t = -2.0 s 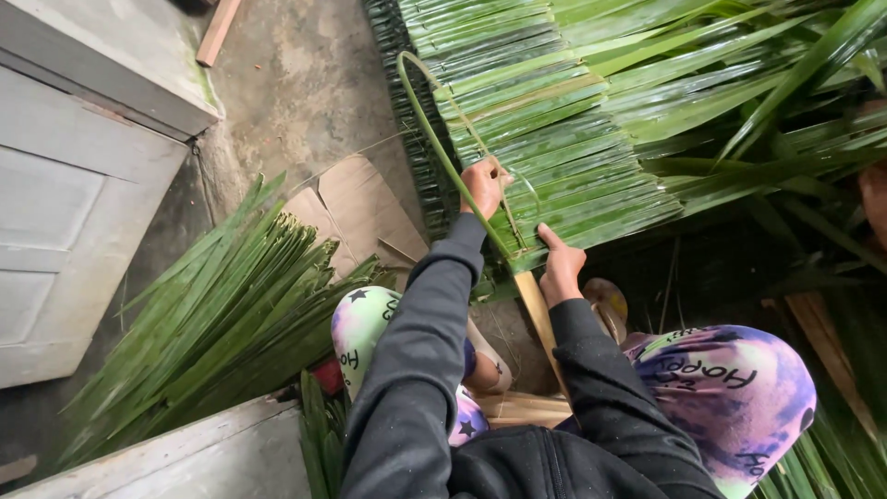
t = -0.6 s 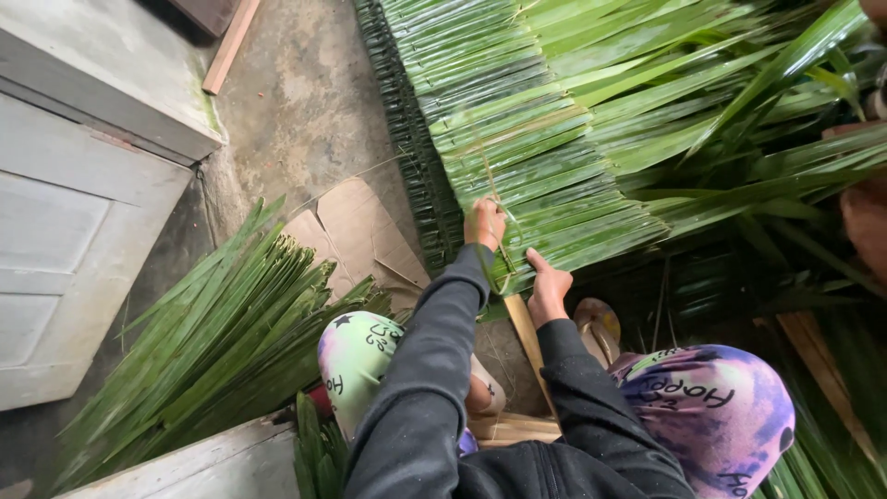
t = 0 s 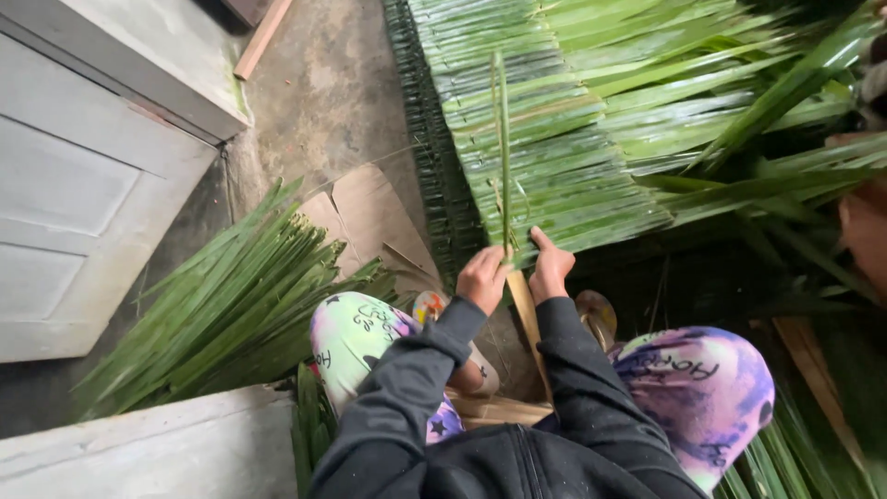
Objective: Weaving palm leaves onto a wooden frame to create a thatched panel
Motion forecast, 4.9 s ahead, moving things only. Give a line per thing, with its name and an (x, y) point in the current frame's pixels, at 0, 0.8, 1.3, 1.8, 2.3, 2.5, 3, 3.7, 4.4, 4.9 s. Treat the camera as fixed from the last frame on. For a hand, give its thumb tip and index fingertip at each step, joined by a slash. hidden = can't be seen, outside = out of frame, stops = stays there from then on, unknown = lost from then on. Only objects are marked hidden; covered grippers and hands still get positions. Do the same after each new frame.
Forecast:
thin binding strip: (503, 139) (719, 290) (525, 262) (543, 303) stops
palm leaf panel on wooden slat: (561, 125) (568, 142) (575, 143) (576, 144) (573, 144) (572, 142) (573, 123) stops
left hand: (510, 262)/(507, 251) (608, 435)/(591, 428) (563, 286)/(557, 284) (610, 378)/(580, 386) (611, 394)/(581, 399) (615, 394)/(575, 405) stops

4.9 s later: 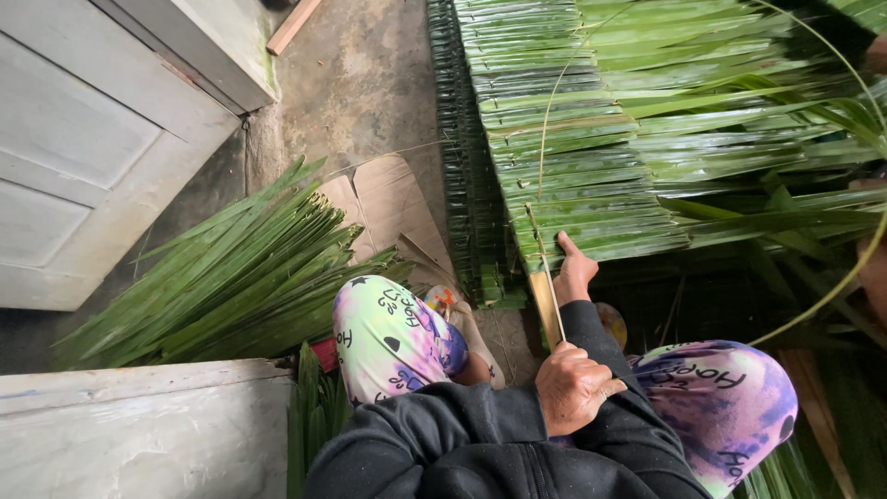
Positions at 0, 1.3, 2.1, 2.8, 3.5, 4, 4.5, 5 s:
thin binding strip: (556, 305) (555, 305) (555, 304) (560, 302) (634, 358) stops
palm leaf panel on wooden slat: (607, 132) (606, 135) (605, 135) (608, 147) (611, 152) (614, 132) stops
left hand: (627, 385)/(587, 393) (627, 385)/(586, 392) (627, 380)/(587, 390) (630, 382)/(613, 377) (438, 330)/(415, 299) (455, 328)/(431, 292) (450, 325)/(426, 292) (448, 325)/(426, 292)
right hand: (559, 232)/(565, 241) (560, 232)/(566, 241) (558, 233)/(564, 239) (564, 227)/(578, 241) (563, 254)/(565, 265) (572, 258)/(571, 269) (565, 256)/(565, 266) (565, 258)/(568, 271)

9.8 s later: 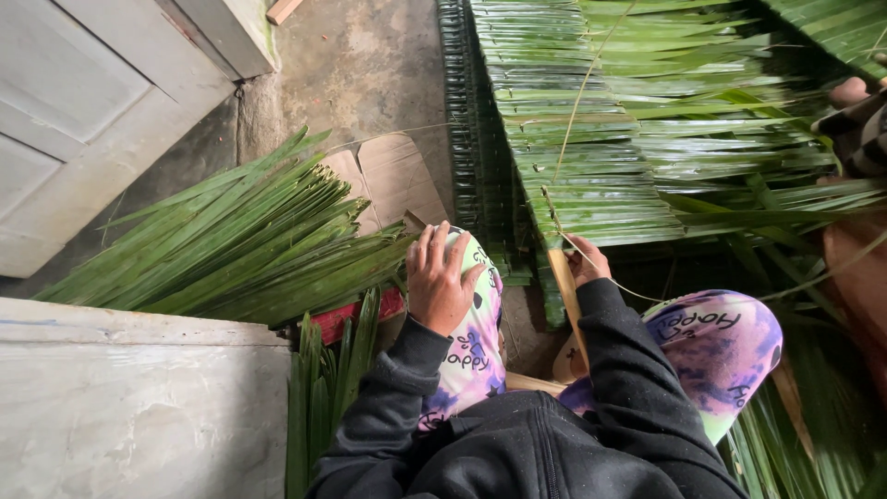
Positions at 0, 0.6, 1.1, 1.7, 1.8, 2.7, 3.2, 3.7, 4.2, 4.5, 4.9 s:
palm leaf panel on wooden slat: (615, 122) (617, 123) (617, 122) (615, 123) (615, 123) (617, 139) (618, 136) (626, 122) (626, 110) (626, 99) (626, 102)
right hand: (567, 233)/(572, 239) (567, 233)/(570, 239) (568, 233)/(570, 239) (576, 241)/(576, 244) (580, 247)/(580, 250) (577, 262)/(574, 253) (565, 267)/(563, 274) (563, 259)/(555, 264) (569, 249)/(562, 252) (567, 246)/(560, 252) (550, 256)/(561, 260)

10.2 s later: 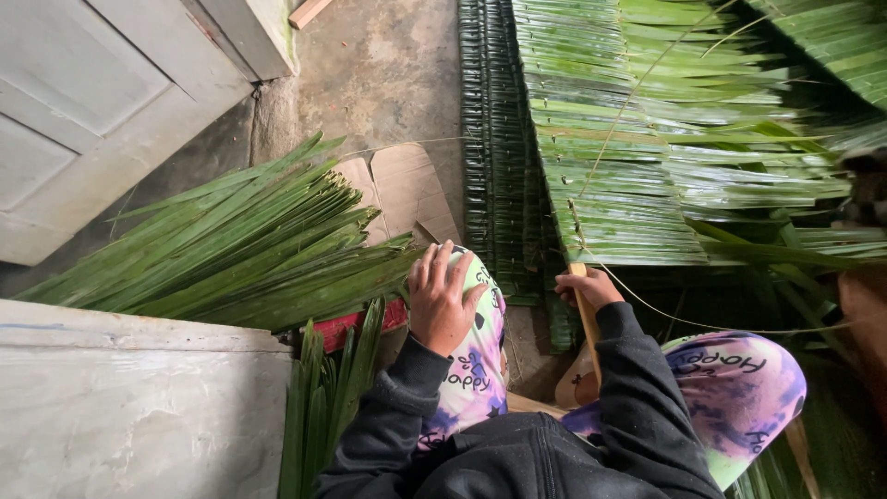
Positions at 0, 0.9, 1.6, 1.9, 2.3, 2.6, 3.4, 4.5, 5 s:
palm leaf panel on wooden slat: (642, 134) (641, 136) (640, 136) (640, 136) (642, 148) (643, 164) (641, 168) stops
right hand: (554, 281)/(560, 280) (555, 281)/(563, 283) (556, 282)/(564, 285) (557, 285)/(565, 286) (563, 281)/(566, 286) (611, 274)/(599, 272) (594, 268)/(594, 269) (648, 263)/(633, 283) (652, 252)/(636, 283)

